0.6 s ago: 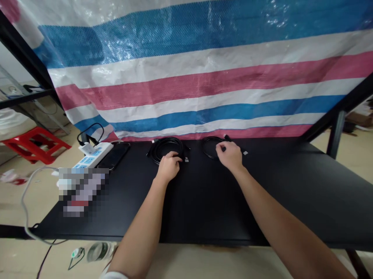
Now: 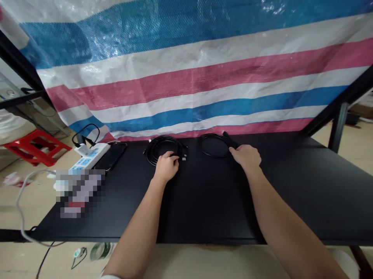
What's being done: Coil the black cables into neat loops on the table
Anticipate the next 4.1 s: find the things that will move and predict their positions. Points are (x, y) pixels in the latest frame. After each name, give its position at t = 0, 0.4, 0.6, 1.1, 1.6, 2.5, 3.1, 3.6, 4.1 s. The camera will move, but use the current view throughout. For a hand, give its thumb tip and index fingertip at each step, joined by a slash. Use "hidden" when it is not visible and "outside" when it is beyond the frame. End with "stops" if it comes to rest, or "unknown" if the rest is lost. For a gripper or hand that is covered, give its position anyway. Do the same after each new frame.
black cable: (216, 146) (219, 145) (222, 144) (210, 161) (214, 158) (196, 139) (201, 139) (200, 140) (207, 148)
left hand: (175, 159)/(180, 158) (174, 156)/(176, 149) (178, 154)/(174, 142) (190, 158)/(194, 155) (185, 158)/(178, 169) (127, 143)/(133, 156) (142, 141)/(147, 148) (159, 141)/(161, 150) (184, 155)/(182, 157)
right hand: (228, 148)/(233, 151) (238, 138)/(237, 143) (241, 133)/(244, 138) (223, 137)/(220, 145) (229, 145)/(221, 142) (245, 140)/(252, 142) (246, 132)/(250, 139) (232, 133)/(231, 145) (235, 134)/(230, 150)

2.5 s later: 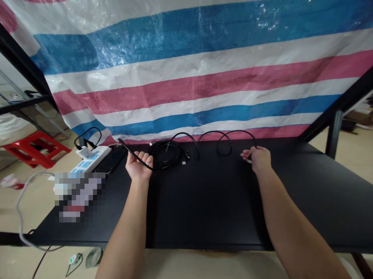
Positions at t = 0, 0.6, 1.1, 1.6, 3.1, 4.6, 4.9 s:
black cable: (197, 144) (200, 144) (199, 145) (208, 153) (179, 156) hidden hidden
bunch of coiled black cables: (166, 153) (166, 153) (166, 153) (166, 153) (166, 153) (191, 157) (209, 153)
left hand: (129, 146)/(135, 160) (143, 145)/(148, 152) (160, 145)/(162, 153) (185, 159)/(183, 161) (162, 148)/(160, 142) (156, 156)/(158, 157) (156, 158)/(160, 159)
right hand: (245, 145)/(251, 147) (245, 138)/(248, 144) (231, 138)/(231, 150) (234, 139)/(230, 155) (188, 152)/(190, 159) (199, 158)/(203, 164) (214, 154)/(217, 158)

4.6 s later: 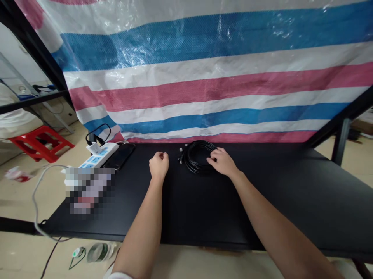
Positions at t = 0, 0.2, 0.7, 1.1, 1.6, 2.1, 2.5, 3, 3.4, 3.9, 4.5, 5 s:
black cable: hidden hidden hidden (221, 146) (222, 147) (201, 141) (197, 141) (200, 144) (198, 143) (194, 143) (198, 140) (214, 142)
bunch of coiled black cables: (199, 157) (219, 153) (224, 152) stops
left hand: (165, 154)/(167, 156) (165, 156)/(168, 157) (169, 156)/(171, 157) (171, 155)/(172, 156) (195, 162)/(195, 158) (164, 148)/(165, 155) (163, 151)/(164, 156) (158, 150)/(160, 155) (153, 152)/(155, 156) (153, 151)/(156, 155) (157, 149)/(162, 155) (177, 146)/(176, 158)
right hand: (206, 158)/(210, 164) (221, 155)/(225, 159) (240, 147)/(238, 145) (235, 146)/(235, 149) (236, 152)/(234, 150) (253, 146)/(253, 147) (235, 153)/(233, 151) (252, 143)/(253, 151) (253, 143)/(254, 145) (217, 152)/(232, 147) (211, 152)/(224, 149) (226, 146)/(229, 152)

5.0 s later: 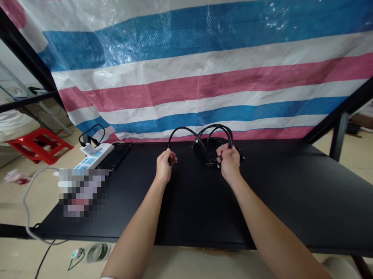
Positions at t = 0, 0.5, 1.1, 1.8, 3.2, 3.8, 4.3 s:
black cable: hidden hidden hidden hidden (215, 148) (215, 143) (206, 145)
black cable: (207, 141) (210, 144) (183, 152) (183, 164) (170, 152) stops
left hand: (170, 146)/(169, 158) (178, 150)/(176, 162) (170, 146)/(166, 152) (168, 166)/(170, 155) (173, 164)/(177, 165) (188, 162)/(183, 151) (177, 155)/(180, 153)
right hand: (219, 145)/(223, 151) (224, 142)/(224, 155) (191, 154)/(194, 166) (186, 161)/(192, 156) (231, 145)/(233, 149) (232, 144)/(230, 144) (237, 141)/(226, 142)

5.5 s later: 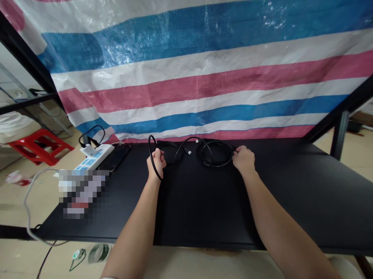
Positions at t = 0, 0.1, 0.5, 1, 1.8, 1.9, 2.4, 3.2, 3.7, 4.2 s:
black cable: (195, 144) (195, 144) (202, 140) (196, 141) (190, 145) (190, 145) (197, 143) (204, 146) (198, 152) (192, 153)
left hand: (159, 144)/(162, 154) (161, 144)/(163, 153) (158, 145)/(162, 151) (154, 147)/(155, 154) (159, 146)/(162, 154) (159, 145)/(161, 154) (172, 148)/(171, 160) (177, 153)/(176, 146) (192, 154)/(191, 163) (180, 147)/(175, 161)
right hand: (232, 152)/(232, 150) (234, 150)/(232, 148) (243, 144)/(252, 140) (222, 147)/(241, 143) (198, 161)/(213, 148) (200, 156)/(214, 148) (226, 139)/(220, 156) (221, 138)/(225, 154) (211, 145)/(215, 161) (194, 154)/(203, 156)

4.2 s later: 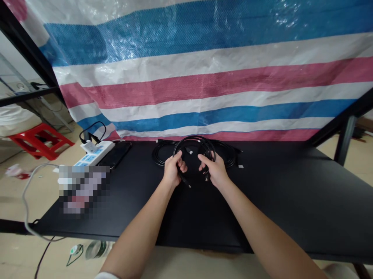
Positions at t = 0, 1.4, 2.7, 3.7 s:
black cable: (195, 153) (167, 149) (165, 152) (169, 152)
left hand: (182, 146)/(176, 161) (159, 156)/(154, 146) (173, 163)/(178, 162) (178, 160)/(179, 159)
right hand: (197, 154)/(205, 156) (175, 145)/(177, 150) (176, 154)/(176, 150) (229, 145)/(225, 147)

